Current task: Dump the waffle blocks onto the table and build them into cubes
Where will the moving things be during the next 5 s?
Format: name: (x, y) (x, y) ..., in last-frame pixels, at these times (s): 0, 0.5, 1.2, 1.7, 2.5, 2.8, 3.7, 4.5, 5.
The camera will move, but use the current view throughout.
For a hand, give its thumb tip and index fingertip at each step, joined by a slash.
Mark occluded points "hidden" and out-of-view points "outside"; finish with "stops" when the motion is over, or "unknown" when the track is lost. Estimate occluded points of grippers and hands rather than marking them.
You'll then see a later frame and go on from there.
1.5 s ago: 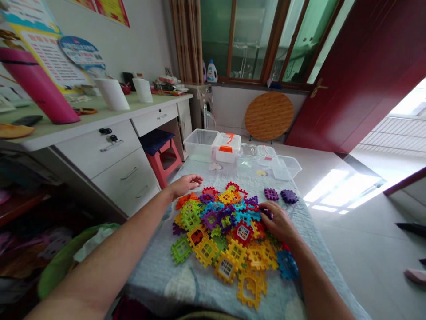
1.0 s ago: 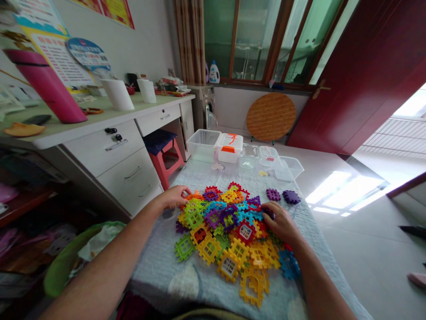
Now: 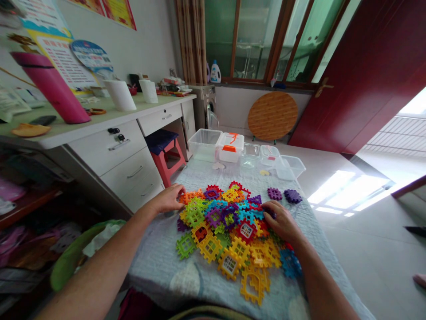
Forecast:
orange waffle block: (184, 197) (187, 191) (184, 196) (188, 177) stops
lime green window waffle block: (196, 214) (196, 214) (196, 214) (196, 214) (196, 214) (196, 214) (198, 212) (203, 205) (197, 203)
left hand: (183, 206)/(185, 195) (188, 196)/(188, 186) (183, 205)/(188, 197) (186, 184)/(189, 175) (186, 186)/(193, 181) (186, 185)/(193, 179) (195, 217)/(203, 196) (202, 198)/(209, 193) (194, 211)/(202, 192)

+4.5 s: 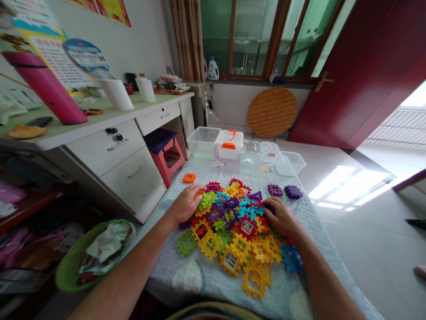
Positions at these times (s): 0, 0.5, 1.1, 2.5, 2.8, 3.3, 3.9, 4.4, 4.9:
lime green window waffle block: (204, 203) (198, 201) (201, 203) (203, 194) (199, 194) (203, 209) stops
left hand: (202, 196)/(209, 190) (194, 209)/(202, 190) (193, 202)/(193, 192) (201, 197)/(205, 192) (203, 199)/(207, 189) (199, 196)/(203, 189) (204, 206)/(212, 198) (206, 219)/(204, 192) (207, 219)/(207, 199)

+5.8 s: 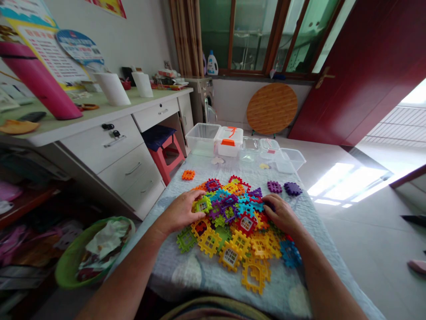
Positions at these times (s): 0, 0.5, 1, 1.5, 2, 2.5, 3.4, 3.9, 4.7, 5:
lime green window waffle block: (202, 204) (198, 196) (204, 171) (204, 175) (205, 175) (207, 176) (203, 176) stops
pile of colorful waffle blocks: (234, 225) (234, 225) (234, 225) (234, 225) (234, 225) (234, 225) (236, 229) (236, 232) stops
left hand: (203, 215)/(208, 198) (199, 204)/(205, 184) (199, 178)/(207, 167) (200, 181)/(210, 170) (200, 181)/(210, 170) (204, 180)/(214, 169) (251, 196)/(252, 193) (231, 185)/(228, 179) (220, 189)/(221, 184) (200, 195)/(205, 190)
right hand: (265, 207)/(260, 203) (265, 207)/(260, 203) (265, 207)/(260, 202) (266, 207)/(260, 203) (265, 207)/(260, 203) (266, 207)/(260, 203) (260, 205)/(259, 194) (263, 206)/(260, 204) stops

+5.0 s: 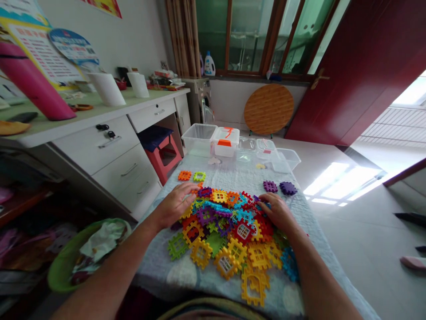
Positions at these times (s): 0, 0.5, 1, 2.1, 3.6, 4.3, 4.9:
green four-pane waffle block: (178, 246) (178, 246) (178, 246) (178, 246) (178, 246) (177, 246) (173, 213)
left hand: (196, 195)/(200, 191) (185, 204)/(190, 198) (191, 193)/(194, 188) (175, 202)/(178, 194) (193, 207)/(196, 194) (177, 257)/(184, 240) (172, 216)/(178, 206)

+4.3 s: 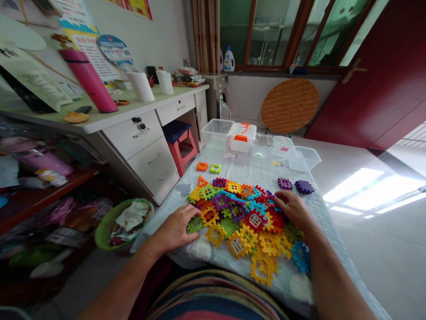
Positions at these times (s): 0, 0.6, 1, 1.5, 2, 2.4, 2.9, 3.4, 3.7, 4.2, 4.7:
green four-pane waffle block: (194, 225) (193, 197) (200, 188) (205, 189) (208, 191) (208, 190) (208, 190) (210, 174) (229, 166) (229, 170) (230, 170)
left hand: (196, 232)/(202, 219) (193, 197)/(197, 190) (200, 185)/(205, 180) (207, 191)/(208, 181) (210, 197)/(209, 185) (212, 196)/(205, 187) (211, 198)/(209, 185) (213, 180)/(212, 168) (226, 172)/(232, 163) (223, 174)/(232, 164) (227, 177)/(231, 171)

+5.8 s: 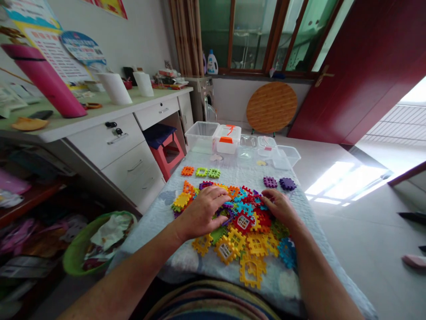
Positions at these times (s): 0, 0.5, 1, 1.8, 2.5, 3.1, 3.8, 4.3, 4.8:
left hand: (226, 218)/(234, 204) (252, 250)/(257, 248) (247, 291)/(254, 267) (245, 231)/(249, 232) (230, 213)/(236, 204) (226, 259)/(236, 242) (218, 233)/(221, 224) (230, 226)/(237, 215) (236, 225)/(240, 219)
right hand: (261, 197)/(260, 196) (261, 197)/(261, 197) (262, 198)/(261, 197) (259, 244)/(260, 235) (259, 227)/(255, 217) (256, 239)/(254, 216) (233, 228)/(227, 208) (242, 236)/(239, 216) (248, 231)/(245, 215)

